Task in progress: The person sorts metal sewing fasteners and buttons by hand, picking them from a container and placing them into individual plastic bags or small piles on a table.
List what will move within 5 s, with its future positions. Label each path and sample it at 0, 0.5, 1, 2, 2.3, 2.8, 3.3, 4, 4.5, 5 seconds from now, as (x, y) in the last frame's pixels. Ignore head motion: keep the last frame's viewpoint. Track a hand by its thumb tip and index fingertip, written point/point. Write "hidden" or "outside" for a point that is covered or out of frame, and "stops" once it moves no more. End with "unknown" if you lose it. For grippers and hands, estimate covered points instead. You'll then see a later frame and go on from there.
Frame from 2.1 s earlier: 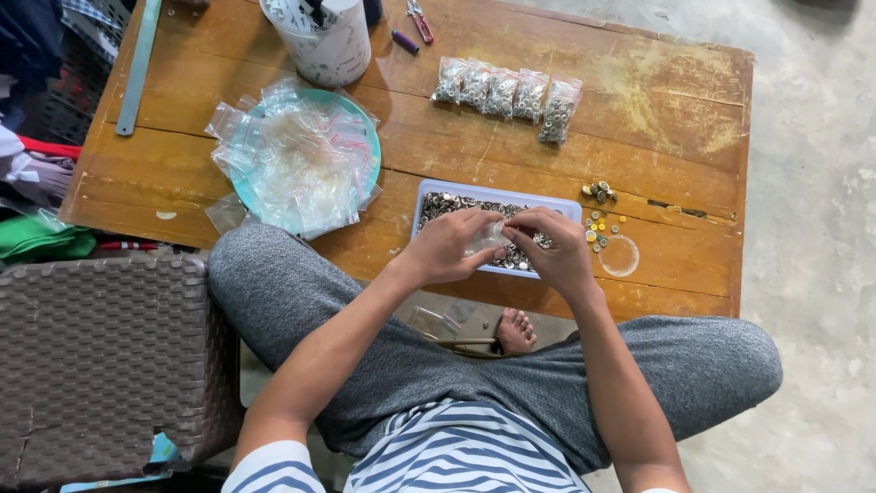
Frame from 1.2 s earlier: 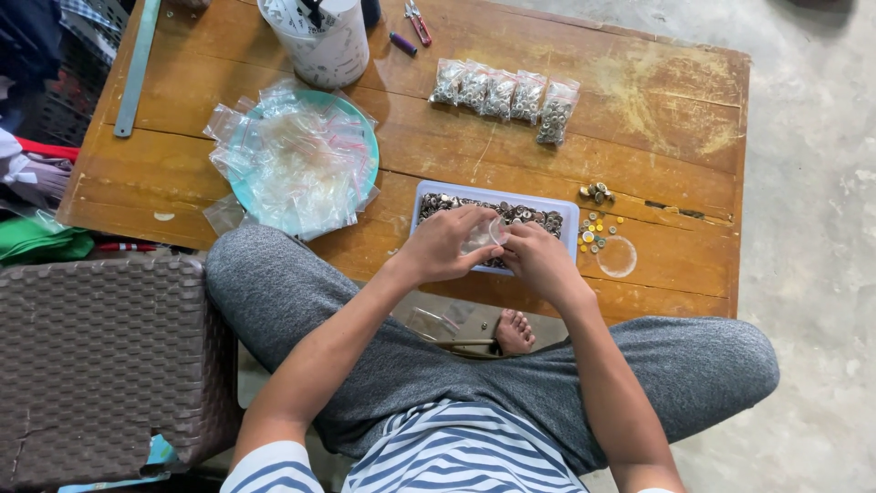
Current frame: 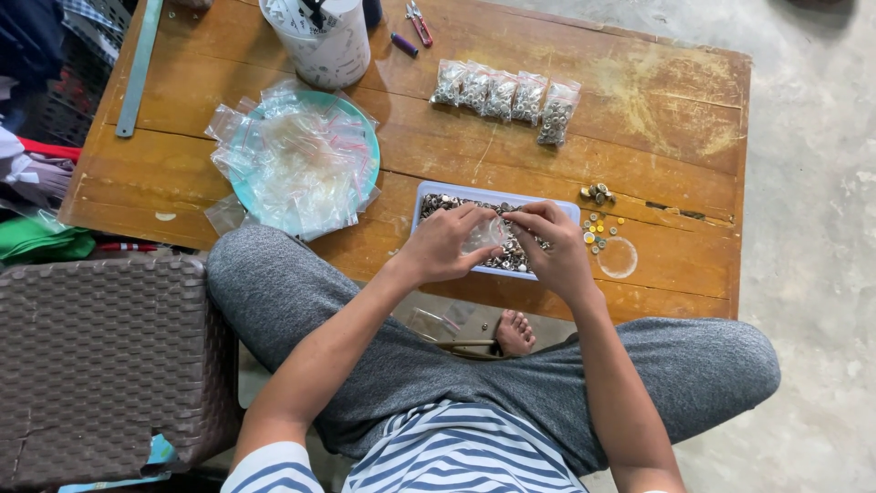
small clear zip bag: (486, 236) (485, 237) (470, 203) (482, 221) (482, 223) (486, 225) (486, 231) (474, 214) stops
left hand: (499, 254)/(499, 218) (497, 256)/(502, 221) (489, 210)/(488, 180) (501, 240)/(500, 194) (501, 239)/(503, 195) (500, 243)/(501, 200) (499, 244)/(502, 208) (489, 213)/(495, 192) (492, 218)/(497, 202) (494, 221)/(497, 205)
right hand: (515, 227)/(507, 216) (510, 232)/(504, 215) (496, 245)/(500, 214) (507, 238)/(504, 231) (515, 237)/(507, 232) (514, 223)/(506, 216) (507, 224)/(505, 212) (495, 248)/(487, 232) (509, 244)/(505, 231) (506, 228)/(501, 215)

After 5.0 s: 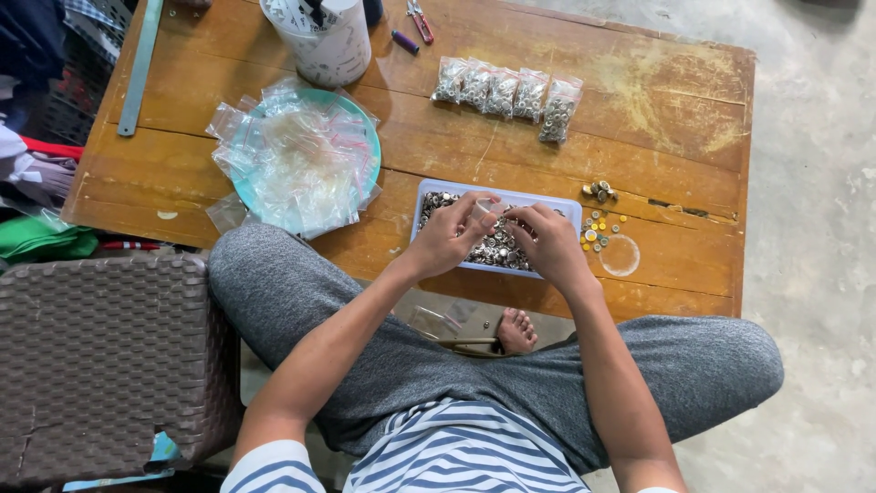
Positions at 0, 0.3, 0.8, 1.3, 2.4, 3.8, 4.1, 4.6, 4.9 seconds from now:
small clear zip bag: (482, 216) (484, 219) (482, 219) (484, 219) (488, 236) (482, 234) stops
left hand: (496, 219)/(499, 203) (497, 222)/(503, 204) (498, 222)/(502, 203) (498, 225)/(502, 204) (499, 241)/(506, 222) (512, 248)/(501, 225) (506, 246)/(489, 240) (513, 251)/(490, 242) (505, 244)/(488, 241)
right hand: (509, 227)/(504, 213) (510, 227)/(507, 215) (511, 233)/(504, 220) (506, 231)/(505, 219) (507, 231)/(510, 225) (521, 220)/(518, 216) (505, 234)/(506, 225) stops

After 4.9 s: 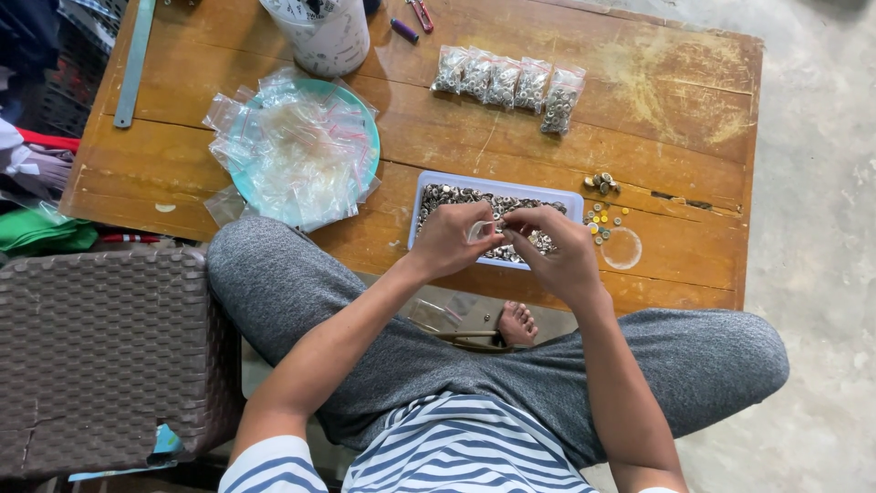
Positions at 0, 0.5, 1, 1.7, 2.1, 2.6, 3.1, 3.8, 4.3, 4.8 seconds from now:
small clear zip bag: (480, 231) (481, 233) (490, 230) (476, 206) (486, 214) (484, 215) (481, 215) (482, 217) (473, 202) (461, 195)
left hand: (507, 238)/(490, 234) (504, 242)/(492, 232) (515, 252)/(514, 213) (505, 219)/(499, 183) (508, 231)/(504, 191) (507, 225)/(503, 196) (499, 222)/(497, 197) (504, 231)/(497, 197) (500, 211)/(491, 180) (486, 201)/(480, 176)
right hand: (508, 231)/(503, 218) (497, 236)/(493, 227) (511, 234)/(508, 225) (504, 238)/(502, 212) (508, 230)/(510, 229) (509, 220)/(506, 214) (513, 212)/(504, 199) (527, 207)/(513, 197) (530, 215)/(511, 202) (497, 244)/(484, 238)

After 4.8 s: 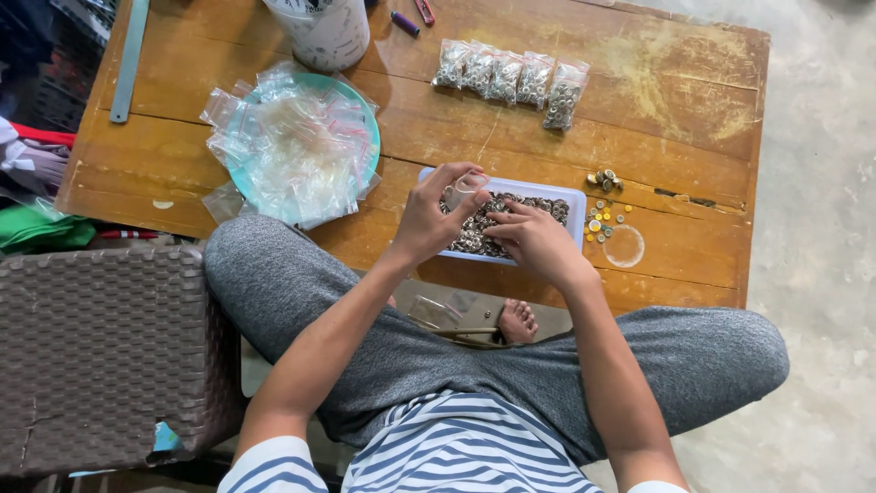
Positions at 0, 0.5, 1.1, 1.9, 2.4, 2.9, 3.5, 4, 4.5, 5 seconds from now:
small clear zip bag: (464, 190) (483, 214) (483, 212) (488, 217) (484, 216) (479, 205) (478, 205) (477, 211) (484, 217) (464, 181)
left hand: (490, 197)/(484, 171) (500, 228)/(496, 195) (504, 218)/(502, 202) (508, 232)/(506, 209) (505, 229)/(503, 204) (500, 218)/(497, 182) (498, 220)/(496, 183) (494, 219)/(492, 192) (504, 229)/(504, 198) (486, 187)/(480, 155)
right hand: (500, 240)/(486, 234) (512, 214)/(517, 193) (539, 246)/(534, 231) (634, 196)/(634, 185) (636, 174)/(639, 168) (496, 231)/(494, 207) (513, 227)/(509, 210) (521, 212)/(522, 200) (508, 214)/(502, 203) (500, 212)/(498, 205)

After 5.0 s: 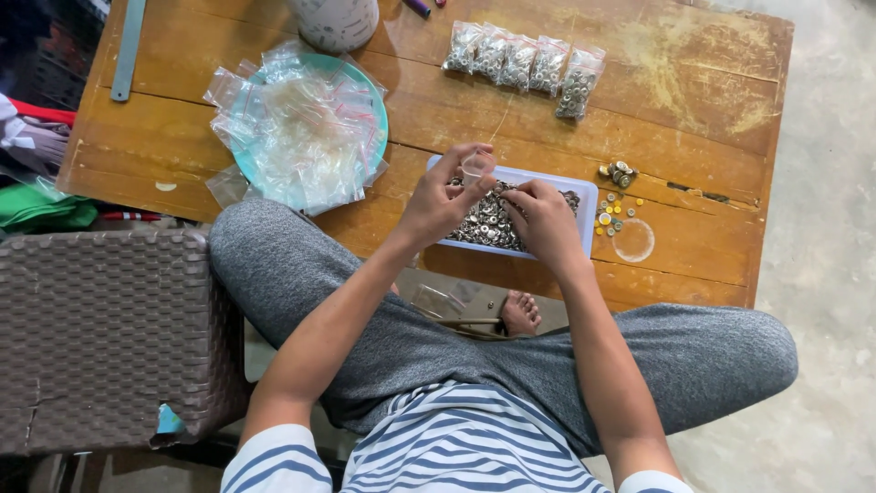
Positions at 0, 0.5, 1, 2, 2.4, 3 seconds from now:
small clear zip bag: (474, 171) (485, 190) (495, 204) (477, 187) (486, 189) (487, 192)
left hand: (497, 178)/(491, 145) (508, 200)/(506, 166) (512, 221)/(518, 184) (501, 192)/(503, 160) (508, 197)/(509, 164) (507, 200)/(508, 165)
right hand: (508, 203)/(507, 196) (517, 205)/(520, 203) (516, 200)/(513, 195) (493, 230)/(492, 214) (519, 235)/(525, 197) (506, 217)/(505, 202)

